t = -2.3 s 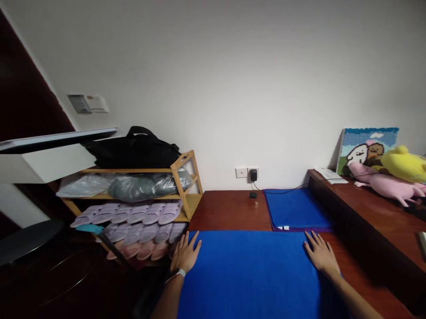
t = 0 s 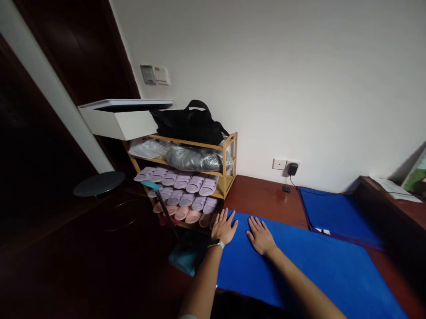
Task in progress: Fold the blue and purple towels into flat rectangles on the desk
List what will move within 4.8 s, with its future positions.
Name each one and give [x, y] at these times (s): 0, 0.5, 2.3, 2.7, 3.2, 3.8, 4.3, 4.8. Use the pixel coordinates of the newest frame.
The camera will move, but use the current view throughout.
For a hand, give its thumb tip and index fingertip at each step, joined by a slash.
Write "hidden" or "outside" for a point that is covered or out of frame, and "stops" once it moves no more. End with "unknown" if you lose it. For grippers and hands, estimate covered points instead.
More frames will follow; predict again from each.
right hand: [248, 231]/[249, 219] [344, 255]/[346, 244] [348, 254]/[342, 238] [261, 234]/[263, 222] [340, 248]/[341, 239] [339, 248]/[340, 239] [294, 245]/[295, 231] [359, 262]/[356, 250]

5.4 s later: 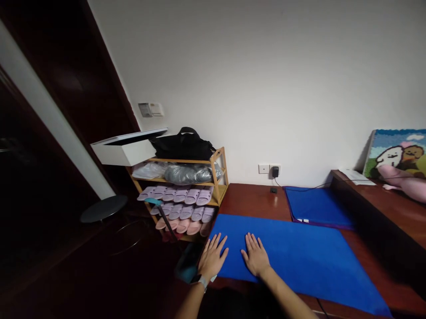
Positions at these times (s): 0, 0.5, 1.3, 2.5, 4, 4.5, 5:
blue towel: [280, 253] [280, 253] [280, 253] [280, 253] [269, 250] [238, 250] [237, 254]
left hand: [227, 248]/[227, 235] [228, 247]/[227, 234] [227, 245]/[227, 232] [223, 243]/[226, 233] [309, 274]/[311, 282] [203, 272]/[205, 281] [201, 275]/[201, 279]
right hand: [242, 249]/[246, 235] [352, 268]/[346, 249] [304, 266]/[304, 250] [340, 232]/[333, 226] unknown

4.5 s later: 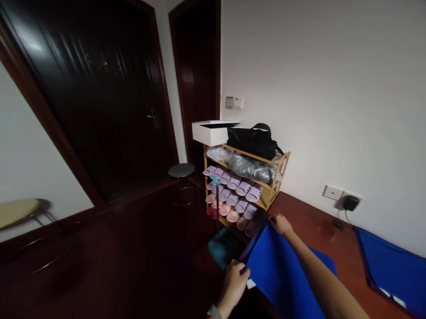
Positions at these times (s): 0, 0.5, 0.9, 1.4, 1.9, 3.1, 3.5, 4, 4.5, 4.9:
blue towel: [286, 270] [282, 272] [284, 276] [298, 300] outside hidden hidden outside [313, 265] [322, 279]
left hand: [250, 270]/[249, 280] [245, 270]/[244, 274] [242, 265]/[243, 267] [245, 263]/[246, 267] [286, 283]/[282, 279] [367, 303]/[371, 314] outside outside [275, 270]/[273, 271] [270, 267]/[272, 269]
right hand: [272, 222]/[270, 221] [266, 225]/[264, 226] [273, 222]/[271, 223] [306, 244]/[301, 242] outside unknown

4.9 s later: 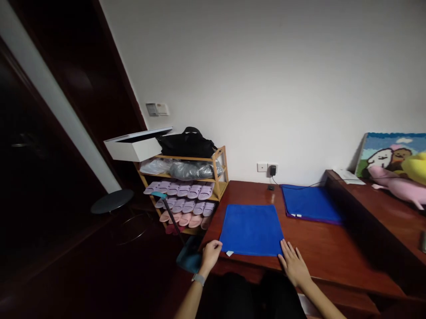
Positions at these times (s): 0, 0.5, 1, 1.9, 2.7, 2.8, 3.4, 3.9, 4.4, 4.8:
left hand: [221, 245]/[223, 246] [221, 246]/[225, 247] [240, 226]/[245, 223] [241, 212]/[239, 205] [267, 218]/[265, 211] [258, 216]/[256, 209] [242, 214]/[238, 207] [261, 214]/[258, 206] [248, 227]/[243, 218] [239, 227]/[233, 219]
right hand: [280, 258]/[279, 244] [278, 222]/[279, 215] [273, 216]/[277, 210] [274, 218]/[277, 211] [274, 219]/[277, 212] [274, 218]/[277, 212] [276, 220]/[279, 213] [276, 224]/[279, 217] [276, 226]/[279, 218] [277, 227]/[280, 220]

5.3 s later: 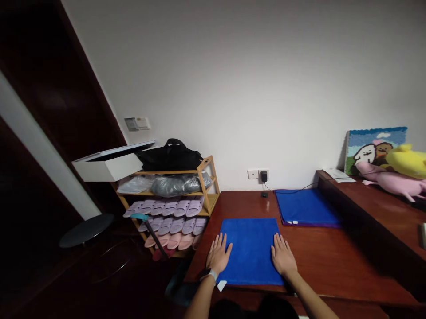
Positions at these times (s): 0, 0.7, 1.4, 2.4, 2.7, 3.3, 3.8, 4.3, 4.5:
left hand: [231, 244]/[225, 234] [262, 250]/[260, 238] unknown
right hand: [272, 247]/[275, 236] [273, 247]/[275, 236] [273, 254]/[277, 243] [275, 259]/[278, 246] [275, 260]/[278, 246] [278, 273]/[278, 258] stops

